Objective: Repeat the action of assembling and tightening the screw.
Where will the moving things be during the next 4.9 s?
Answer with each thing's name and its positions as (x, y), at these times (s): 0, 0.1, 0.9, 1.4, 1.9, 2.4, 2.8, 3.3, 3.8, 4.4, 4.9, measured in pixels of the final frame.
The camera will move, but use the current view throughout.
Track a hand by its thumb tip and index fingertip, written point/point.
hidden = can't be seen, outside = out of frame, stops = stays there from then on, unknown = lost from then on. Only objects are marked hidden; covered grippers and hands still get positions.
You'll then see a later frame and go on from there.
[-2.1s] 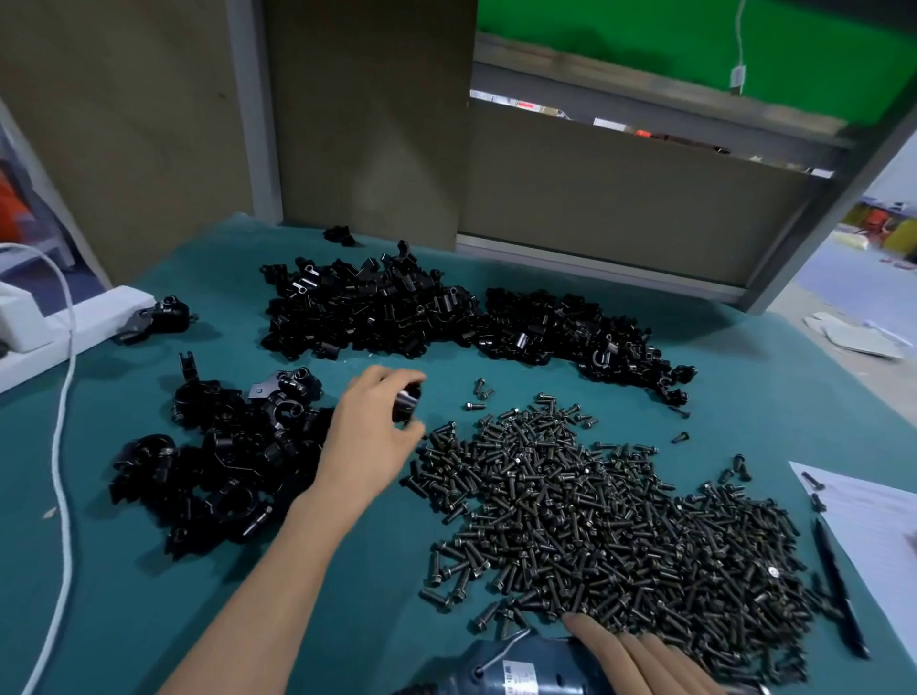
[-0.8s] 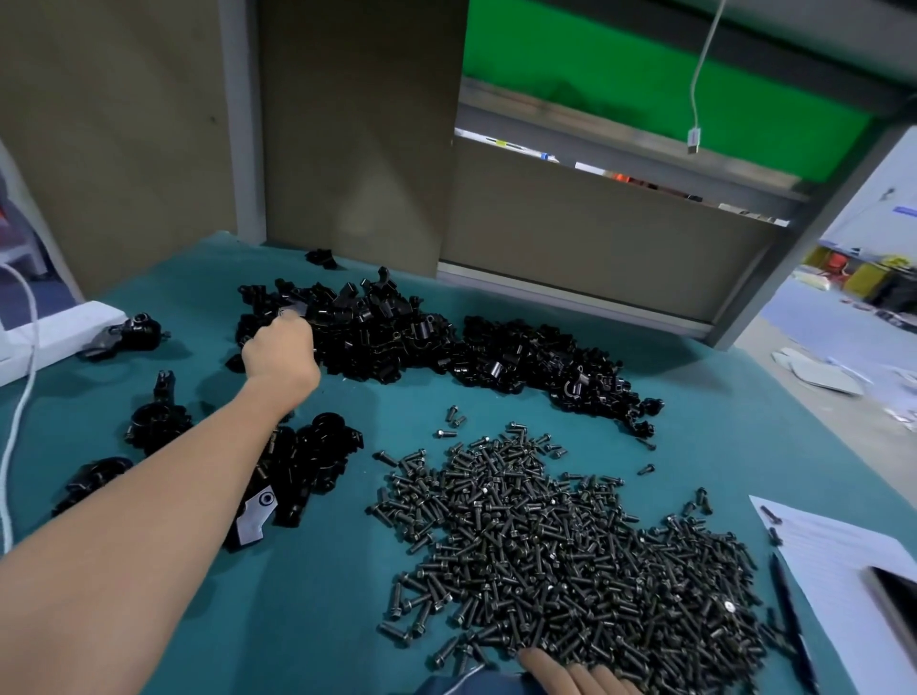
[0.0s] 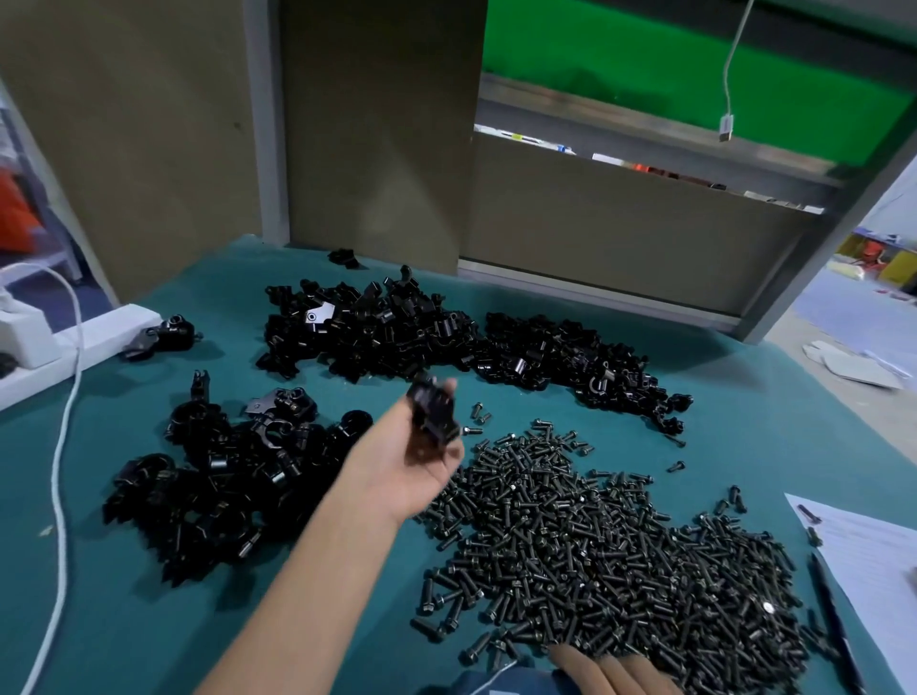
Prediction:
black clamp body: hidden hidden (449, 440) (461, 440) (461, 455) (455, 453) (418, 417) (417, 417) (429, 426) (446, 431) (471, 454)
black half-ring clamp cap: hidden hidden (610, 368) (576, 358) (477, 438) (469, 428) (431, 405) (429, 406) (440, 414) (455, 422) (482, 448)
dark metal screw: hidden hidden hidden hidden hidden hidden hidden hidden (495, 452) (513, 438) (484, 421)

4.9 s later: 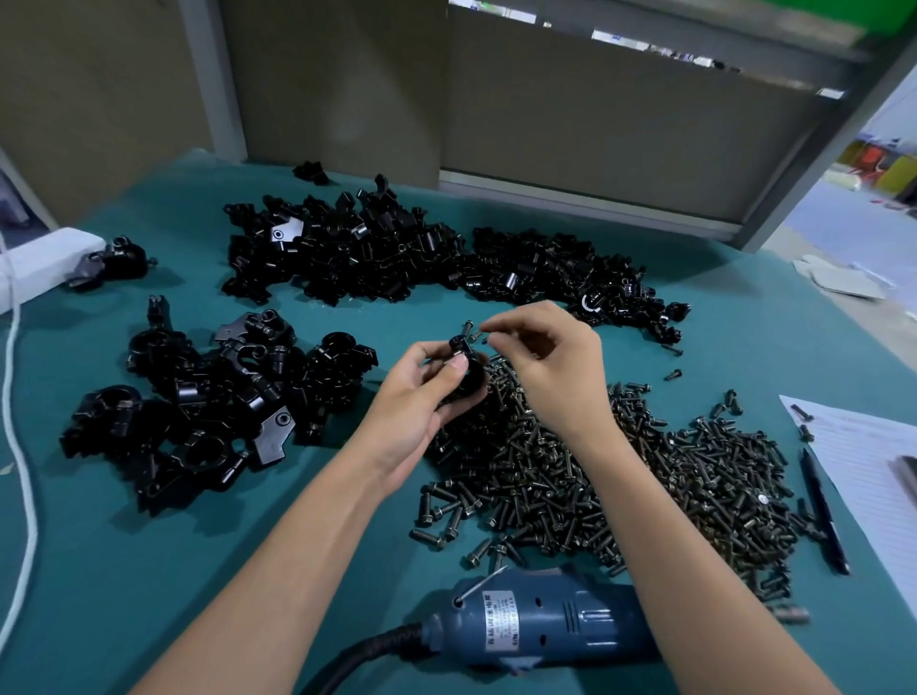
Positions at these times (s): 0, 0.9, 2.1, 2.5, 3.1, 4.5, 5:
black clamp body: (461, 373) (411, 342) (438, 361) (447, 360) (445, 360) (387, 327) (380, 328)
black half-ring clamp cap: (473, 365) (423, 332) (451, 351) (460, 350) (457, 349) (401, 315) (394, 315)
dark metal screw: (474, 337) (409, 313) (439, 328) (450, 332) (447, 333) (387, 298) (379, 298)
left hand: (461, 358)/(468, 351) (404, 326)/(411, 327) (431, 339)/(446, 337) (441, 343)/(466, 341) (438, 347)/(462, 341) (379, 313)/(398, 304) (371, 313)/(389, 307)
right hand: (493, 337)/(484, 327) (448, 412)/(452, 405) (483, 358)/(479, 351) (482, 345)/(481, 339) (483, 351)/(484, 351) (524, 357)/(489, 347) (468, 401)/(429, 400)

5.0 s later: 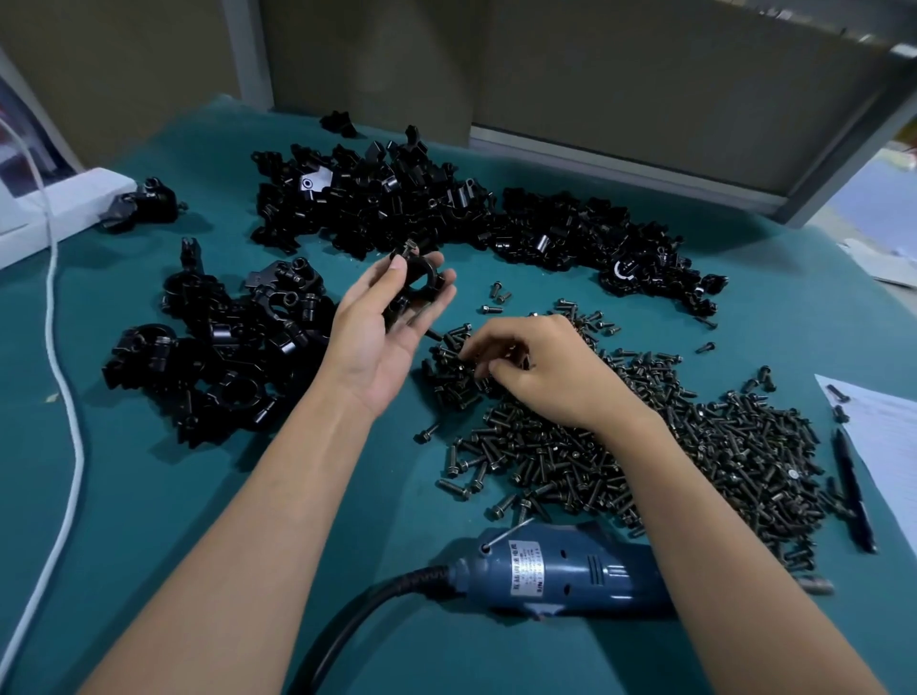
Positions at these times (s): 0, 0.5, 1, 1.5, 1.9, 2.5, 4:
black clamp body: (411, 281) (411, 284) (413, 286) (414, 283) (421, 285) (456, 304) (428, 292)
black half-ring clamp cap: (426, 268) (425, 271) (428, 272) (427, 270) (434, 279) (472, 297) (441, 287)
dark metal screw: (411, 249) (410, 253) (414, 253) (412, 251) (423, 262) (463, 277) (432, 268)
dark metal screw: hidden hidden hidden (448, 431) (495, 296) (502, 301) (465, 297)
left hand: (403, 264)/(421, 260) (403, 268)/(419, 263) (405, 270)/(425, 263) (405, 268)/(424, 263) (451, 301)/(441, 271) (484, 318)/(480, 280) (458, 306)/(449, 275)
right hand: (497, 359)/(458, 356) (490, 459)/(464, 424) (518, 369)/(485, 371) (443, 442)/(431, 419) (502, 299)/(503, 282) (509, 297)/(506, 283) (501, 465)/(526, 443)

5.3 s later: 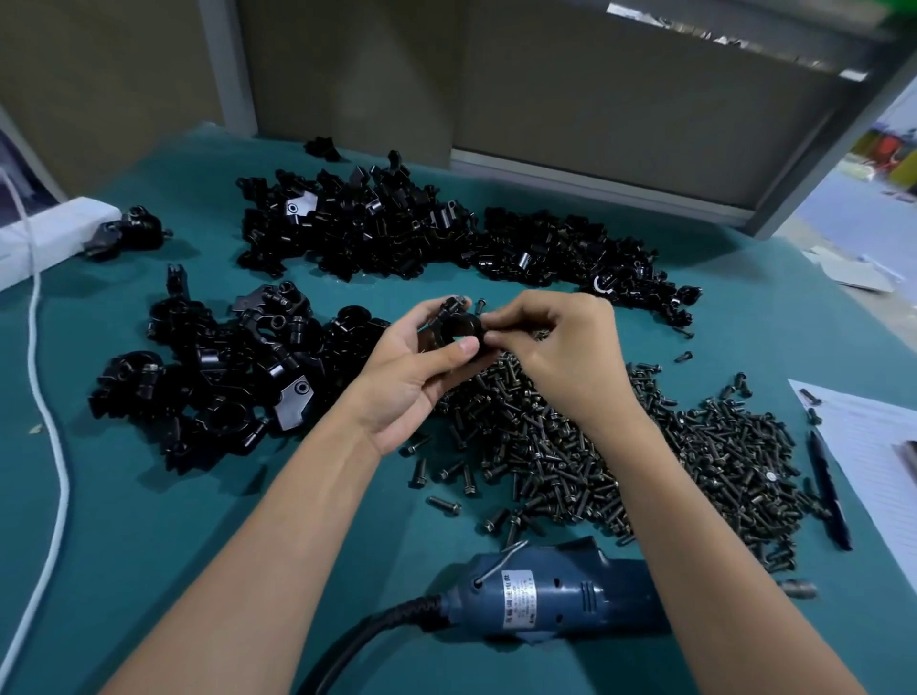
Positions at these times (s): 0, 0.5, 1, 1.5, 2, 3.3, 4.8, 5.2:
black clamp body: (449, 331) (438, 326) (438, 335) (422, 333) (418, 334) (416, 334) (440, 359) (408, 323)
black half-ring clamp cap: (464, 325) (454, 322) (452, 327) (440, 327) (437, 332) (434, 331) (455, 354) (425, 316)
dark metal screw: (457, 305) (438, 307) (437, 312) (432, 315) (427, 317) (428, 318) (439, 339) hidden
dark metal screw: (486, 334) (473, 331) (467, 338) (462, 345) hidden hidden hidden (447, 317)
blue electric screwdriver: (586, 596) (586, 589) (761, 468) (772, 228) (690, 225) (691, 225) (708, 197) (778, 201)
left hand: (475, 342)/(474, 305) (461, 329)/(457, 303) (468, 329)/(460, 309) (457, 339)/(460, 311) (451, 339)/(453, 300) (454, 340)/(460, 301) (473, 359)/(472, 322) (438, 340)/(437, 299)
right hand: (490, 332)/(484, 320) (552, 625)/(528, 512) (660, 485)/(732, 407) (717, 227)/(730, 245) (625, 194)/(634, 212) (636, 197)/(646, 216) (635, 185)/(648, 186) (707, 194)/(708, 169)

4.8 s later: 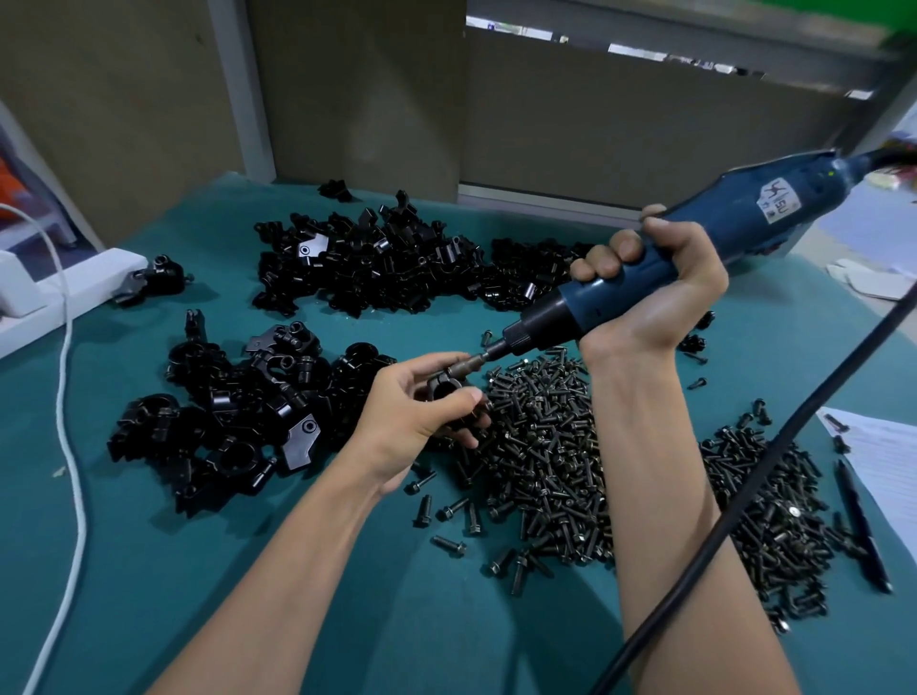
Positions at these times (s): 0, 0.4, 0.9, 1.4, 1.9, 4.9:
black clamp body: (447, 397) (415, 363) (433, 374) (435, 376) (437, 377) hidden
black half-ring clamp cap: (461, 391) (431, 355) (449, 367) (452, 369) (454, 368) hidden
dark metal screw: hidden (452, 356) (469, 374) (471, 382) (472, 383) hidden
blue electric screwdriver: (702, 236) (772, 239) (732, 241) (719, 240) (717, 239) hidden
left hand: (479, 396)/(478, 360) (444, 379)/(443, 338) (468, 404)/(464, 347) (474, 409)/(474, 354) (476, 410)/(473, 359) (461, 252)/(450, 231)
right hand: (629, 226)/(642, 227) (699, 234)/(700, 210) (669, 238)/(666, 224) (658, 242)/(662, 239) (656, 242)/(656, 235) unknown

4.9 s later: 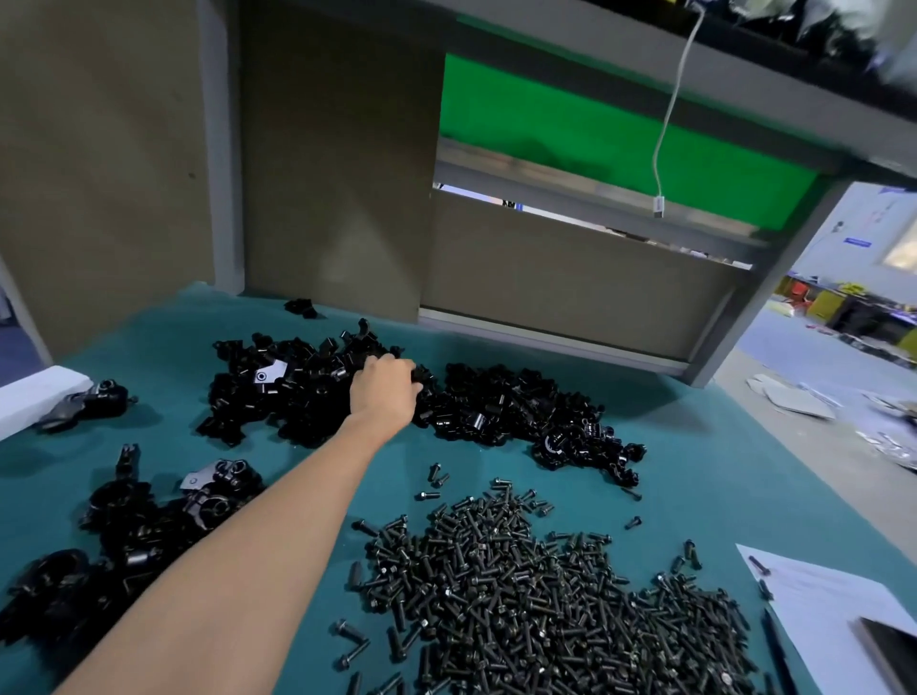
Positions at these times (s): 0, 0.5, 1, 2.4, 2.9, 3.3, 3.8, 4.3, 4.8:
black clamp body: (398, 360) (424, 393) (376, 521) (411, 550) (404, 544) (413, 534) (399, 532) (379, 509) (337, 481)
black half-ring clamp cap: hidden hidden hidden (447, 541) (431, 529) (432, 510) (420, 511) (397, 493) (354, 464)
left hand: (415, 382)/(407, 360) (425, 356)/(432, 375) (361, 477)/(401, 494) (421, 532)/(429, 522) (414, 528)/(412, 507) (419, 529)/(434, 507) (403, 514)/(419, 500) (379, 496)/(395, 486) (330, 467)/(339, 458)

